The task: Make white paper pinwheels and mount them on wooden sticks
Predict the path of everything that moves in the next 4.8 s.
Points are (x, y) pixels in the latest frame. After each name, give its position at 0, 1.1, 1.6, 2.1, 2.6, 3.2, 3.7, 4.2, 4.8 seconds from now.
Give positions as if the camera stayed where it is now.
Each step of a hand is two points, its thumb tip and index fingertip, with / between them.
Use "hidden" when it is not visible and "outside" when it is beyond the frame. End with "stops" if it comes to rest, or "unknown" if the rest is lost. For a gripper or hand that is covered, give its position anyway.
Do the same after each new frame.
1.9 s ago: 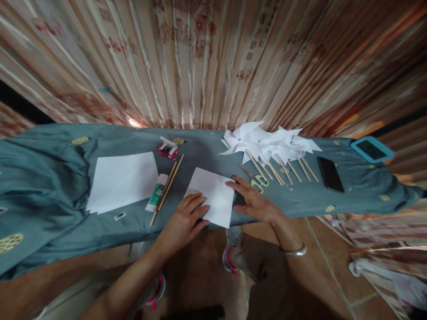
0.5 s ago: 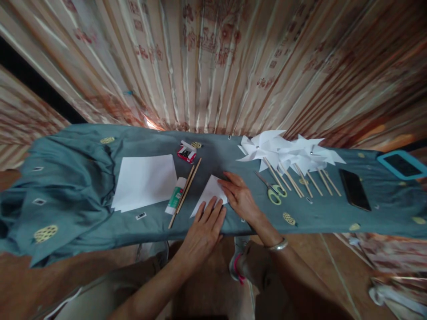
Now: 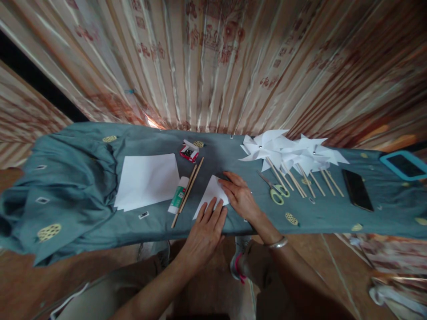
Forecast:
white square paper sheet: (212, 195) (218, 194) (219, 191) (217, 196) (219, 199) (231, 195) (234, 204) (225, 197) (221, 196)
left hand: (220, 230)/(227, 210) (217, 226)/(224, 210) (218, 224)/(227, 206) (199, 230)/(207, 215) (192, 231)/(198, 219) (217, 223)/(227, 209) (220, 227)/(227, 213) (218, 228)/(227, 212) (216, 230)/(224, 212)
right hand: (224, 188)/(216, 181) (236, 193)/(245, 174) (241, 195)/(232, 186) (237, 199)/(227, 194) (236, 193)/(232, 182) (246, 198)/(242, 190) (251, 217)/(243, 208) (236, 197)/(234, 199) (226, 189)/(223, 191)

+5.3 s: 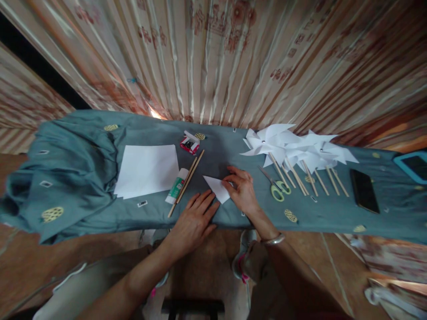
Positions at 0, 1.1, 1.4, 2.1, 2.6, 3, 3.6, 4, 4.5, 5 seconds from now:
left hand: (213, 223)/(221, 204) (216, 211)/(216, 190) (217, 211)/(216, 189) (218, 210)/(215, 190) (210, 204)/(214, 190) stops
right hand: (224, 181)/(221, 182) (225, 180)/(221, 182) (227, 183)/(225, 175) (222, 211)/(216, 199) (214, 216)/(216, 199) (212, 218)/(218, 198) (222, 201)/(220, 182) (223, 187)/(223, 174) (222, 188)/(224, 173) (221, 194)/(237, 171)

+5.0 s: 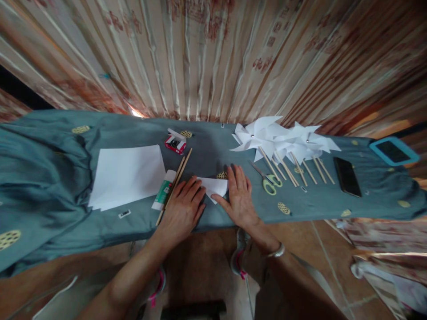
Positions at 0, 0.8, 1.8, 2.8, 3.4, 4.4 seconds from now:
right hand: (213, 194)/(228, 168) (234, 182)/(238, 167) (229, 212)/(216, 199) (229, 205)/(219, 192) (223, 203)/(214, 190) (230, 206)/(218, 193)

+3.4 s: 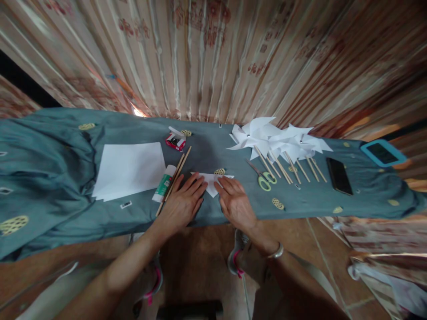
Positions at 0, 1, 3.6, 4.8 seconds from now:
white square paper sheet: (211, 182) (213, 182) (206, 183) (220, 179)
left hand: (201, 197)/(210, 186) (201, 197)/(209, 186) (208, 180)/(199, 173) (214, 182)/(218, 168)
right hand: (220, 197)/(211, 185) (227, 200)/(215, 188) (232, 175)/(223, 172) (227, 175)/(232, 182)

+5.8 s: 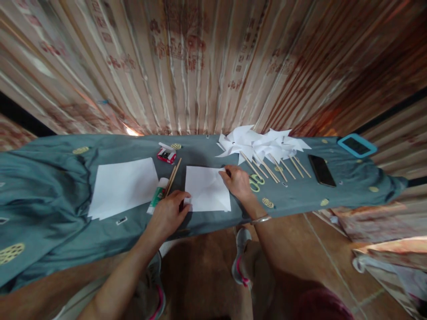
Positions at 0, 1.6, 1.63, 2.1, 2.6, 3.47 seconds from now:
white square paper sheet: (207, 188) (205, 181) (204, 179) (203, 165) (196, 155) (196, 153)
green-handled scissors: (252, 180) (248, 174) (247, 175) (251, 182) (280, 172) (218, 174)
left hand: (187, 203)/(191, 198) (194, 186)/(193, 176) (194, 185)/(192, 173) (198, 181)/(188, 164) (199, 178)/(183, 158) (193, 173)/(183, 158)
right hand: (222, 172)/(222, 171) (243, 179)/(243, 172) (248, 179)/(246, 173) (253, 187)/(250, 182) (274, 185)/(262, 177) (209, 177)/(214, 176)

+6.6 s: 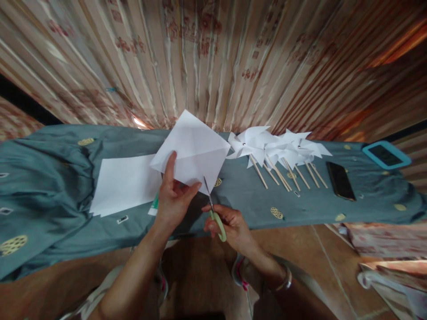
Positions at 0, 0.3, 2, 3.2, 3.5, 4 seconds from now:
white square paper sheet: (191, 155) (190, 160) hidden (204, 166) stops
right hand: (204, 225)/(201, 213) (200, 228)/(199, 214) (205, 220)/(206, 216) (206, 215)/(209, 219) stops

